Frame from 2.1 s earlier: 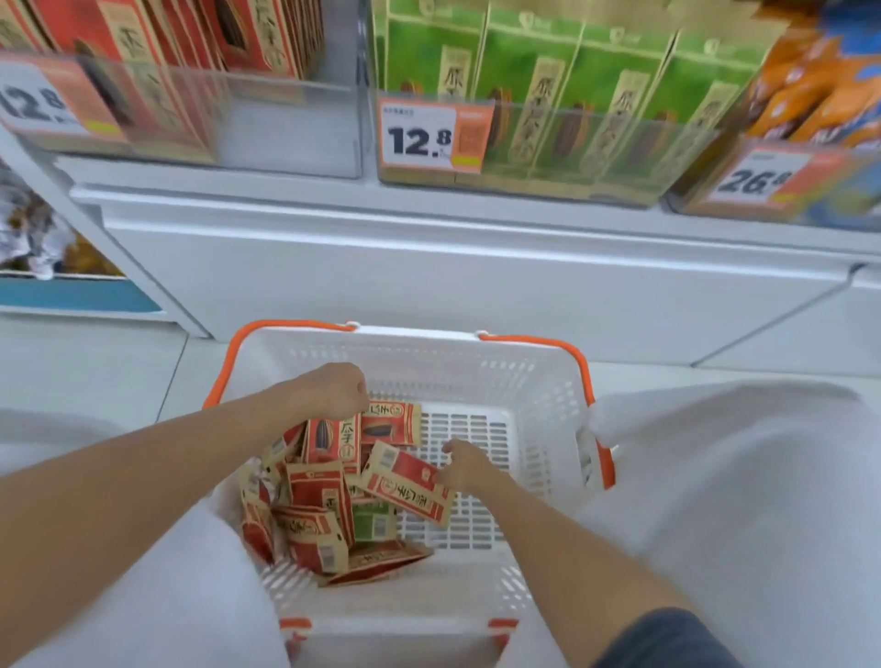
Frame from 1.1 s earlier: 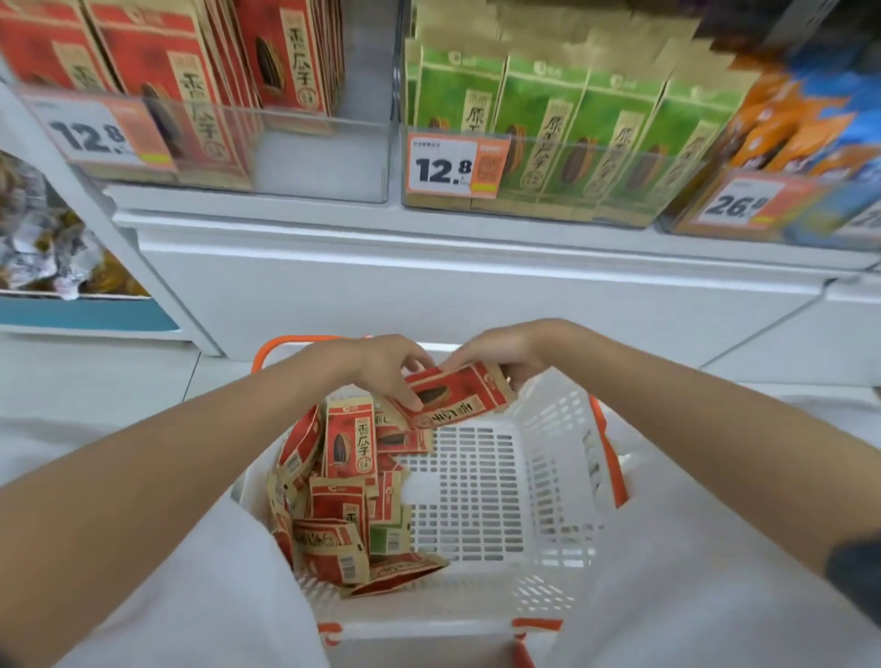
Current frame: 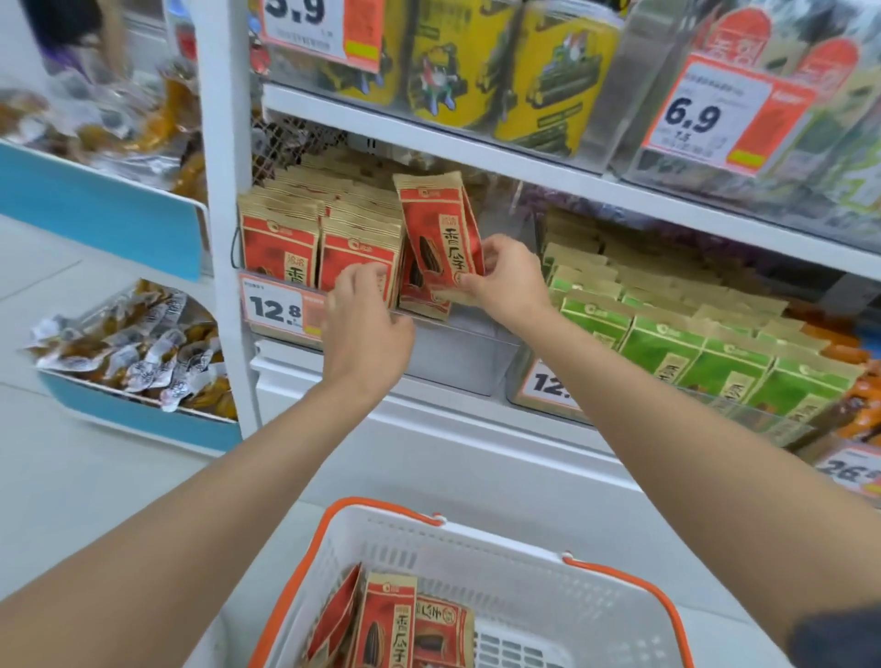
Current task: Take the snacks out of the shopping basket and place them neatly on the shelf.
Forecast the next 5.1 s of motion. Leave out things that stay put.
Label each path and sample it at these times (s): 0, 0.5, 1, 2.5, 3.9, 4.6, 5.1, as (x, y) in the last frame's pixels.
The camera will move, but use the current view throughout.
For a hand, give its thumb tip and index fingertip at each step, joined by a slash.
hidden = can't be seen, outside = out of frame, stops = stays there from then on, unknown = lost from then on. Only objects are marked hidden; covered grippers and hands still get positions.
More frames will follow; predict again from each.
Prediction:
red sunflower seed packet: (440, 234) (433, 272) (434, 270) (424, 265) (424, 265) hidden hidden
red sunflower seed packet: hidden hidden hidden outside (499, 296) (430, 278) (429, 279)
left hand: (397, 317)/(381, 266) (401, 329)/(387, 277) (402, 328)/(388, 278) outside (462, 311)/(469, 273) (404, 271)/(412, 212) (406, 274)/(412, 214)
right hand: (460, 279)/(472, 264) (435, 307)/(447, 305) (444, 278)/(459, 304) (492, 655)/(484, 661) (524, 316)/(546, 292) (440, 293)/(459, 282) (436, 293)/(446, 298)

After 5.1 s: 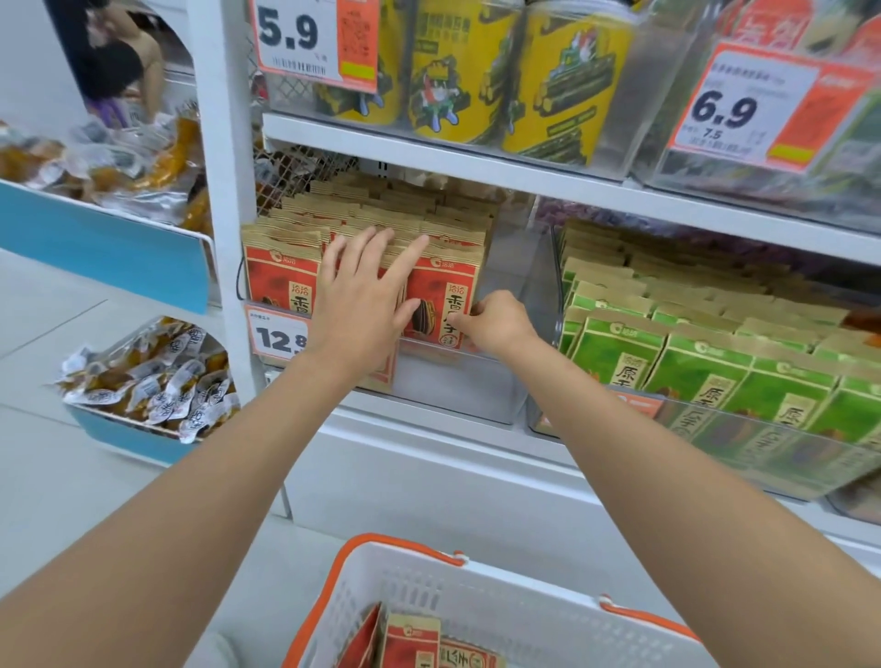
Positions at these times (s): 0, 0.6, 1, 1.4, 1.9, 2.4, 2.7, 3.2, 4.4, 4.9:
red sunflower seed packet: (362, 640) (362, 640) (362, 640) outside (412, 633) (485, 577) (505, 543) (495, 511) (436, 318) (440, 311)
left hand: (414, 297)/(418, 234) (445, 434)/(445, 442) (401, 650)/(395, 637) outside (411, 603)/(409, 610) (499, 512)/(505, 504) (449, 512)/(468, 486) (454, 520)/(446, 498) (394, 310)/(419, 266) (388, 327)/(415, 281)
right hand: (448, 314)/(459, 320) (482, 488)/(477, 472) outside outside (484, 667)/(470, 606) (521, 563)/(497, 549) (560, 532)/(544, 537) (556, 534)/(553, 511) (452, 337)/(460, 340) (459, 319)/(466, 339)

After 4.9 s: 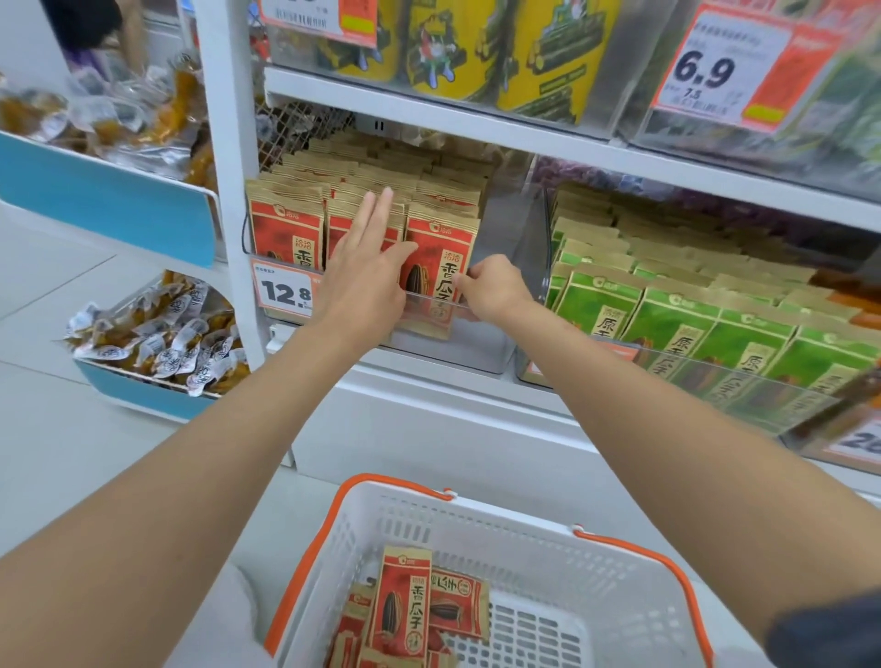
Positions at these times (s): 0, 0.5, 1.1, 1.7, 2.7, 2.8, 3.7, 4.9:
red sunflower seed packet: outside outside outside (467, 561) (447, 262) (439, 272) (443, 305) (443, 305)
red sunflower seed packet: (401, 602) (401, 602) (401, 602) (401, 602) (401, 602) (401, 602) (401, 602) (461, 482)
left hand: (386, 281)/(412, 238) (446, 379)/(447, 377) outside/(390, 661) (447, 517)/(448, 522) (420, 208)/(423, 184) (410, 229)/(412, 198) (456, 485)/(452, 475) (442, 492)/(430, 465)
right hand: (453, 276)/(460, 296) (490, 380)/(481, 371) (492, 657)/outside (496, 567)/(483, 545) (479, 272)/(477, 246) (466, 285)/(462, 270) (478, 500)/(478, 492) (482, 488)/(499, 472)

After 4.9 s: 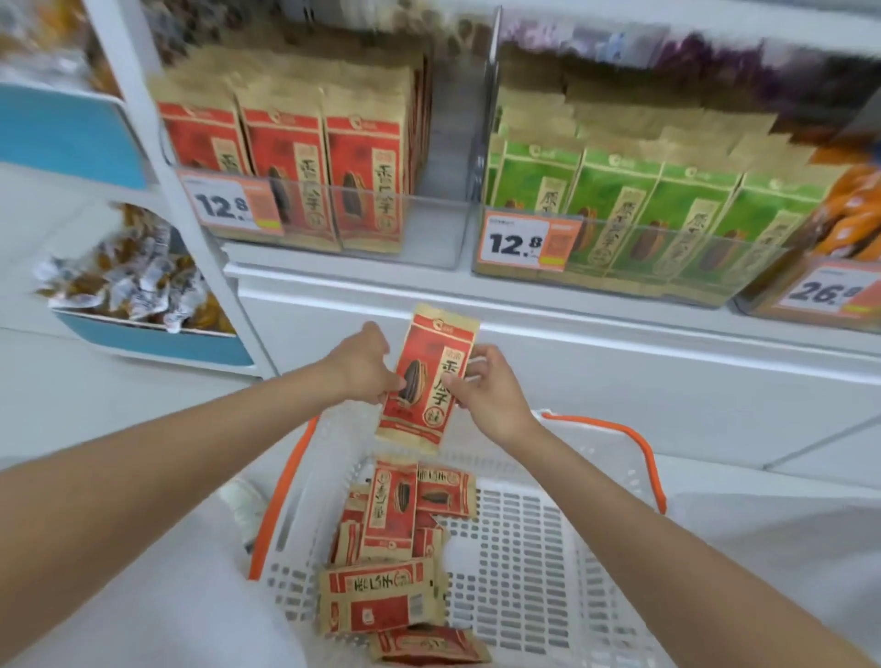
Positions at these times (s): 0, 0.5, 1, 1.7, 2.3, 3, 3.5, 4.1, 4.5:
red sunflower seed packet: (428, 379) (361, 87) (362, 144) (366, 184) (369, 192) stops
red sunflower seed packet: (380, 595) (380, 595) (380, 595) (380, 595) (380, 595) (391, 580) (403, 433) (410, 415) (434, 362)
left hand: (405, 384)/(392, 363) (325, 100)/(333, 77) (333, 104)/(319, 28) (337, 157)/(329, 100) (393, 400)/(396, 397) (386, 495)/(380, 502) (409, 411)/(414, 444) (414, 427)/(423, 413) (434, 349)/(436, 342)
right hand: (443, 378)/(458, 362) (393, 98)/(397, 70) (390, 120)/(394, 101) (392, 184)/(396, 192) (456, 425)/(442, 424) (417, 577)/(417, 586) (410, 458)/(413, 457) (428, 433)/(450, 382) (455, 365)/(462, 345)

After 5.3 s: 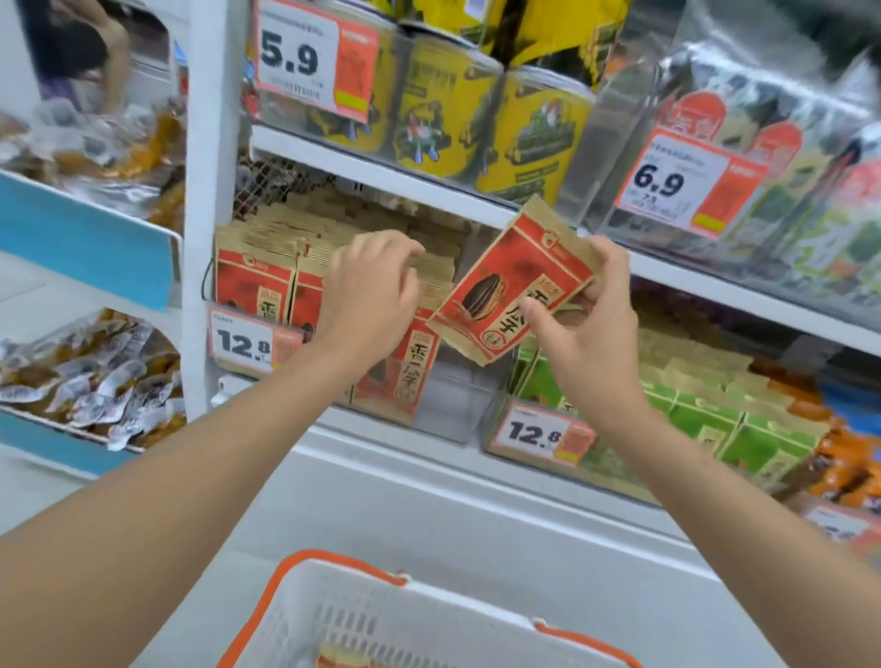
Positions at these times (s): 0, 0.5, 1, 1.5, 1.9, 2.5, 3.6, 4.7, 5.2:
red sunflower seed packet: (515, 281) (548, 305) (507, 306) (486, 285) (486, 271) (485, 272) (482, 292) (487, 318) (487, 318)
left hand: (409, 266)/(422, 247) (418, 275)/(420, 277) (419, 270)/(419, 276) (420, 266)/(421, 276) (421, 267)/(422, 276) (425, 268)/(423, 278) (422, 269)/(425, 272) outside outside
right hand: (525, 300)/(573, 246) (556, 327)/(620, 289) (515, 307)/(552, 287) (492, 276)/(506, 269) (498, 257)/(498, 252) (496, 261)/(497, 263) (478, 256)/(491, 236) outside outside

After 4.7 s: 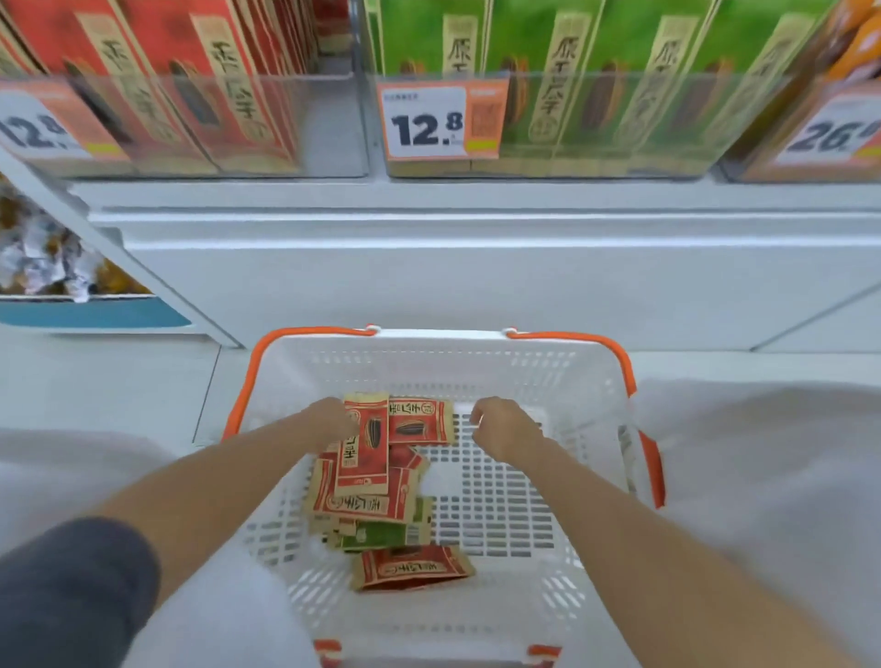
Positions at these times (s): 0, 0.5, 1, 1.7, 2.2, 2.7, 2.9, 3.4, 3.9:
red sunflower seed packet: (363, 443) (371, 433) (384, 357) (318, 162) outside outside outside outside outside
left hand: (357, 428)/(349, 436) (371, 457)/(361, 449) (377, 286)/(372, 267) (311, 161)/(305, 136) outside outside outside outside outside
right hand: (480, 433)/(474, 426) (462, 411)/(450, 409) (404, 356)/(401, 342) (337, 165)/(351, 157) outside outside outside outside outside

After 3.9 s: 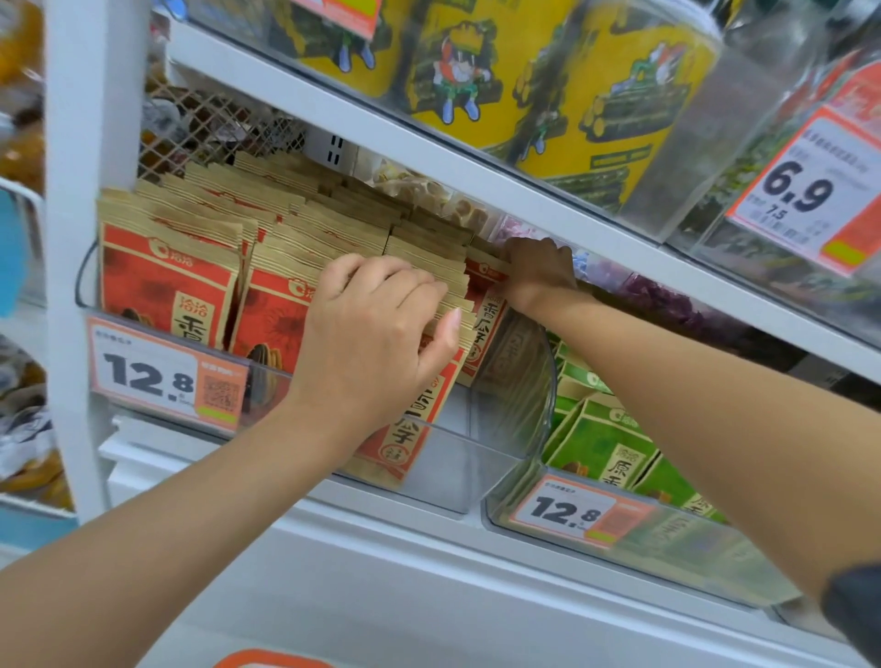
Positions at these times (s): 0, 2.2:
right hand: (497, 282)/(500, 268) outside

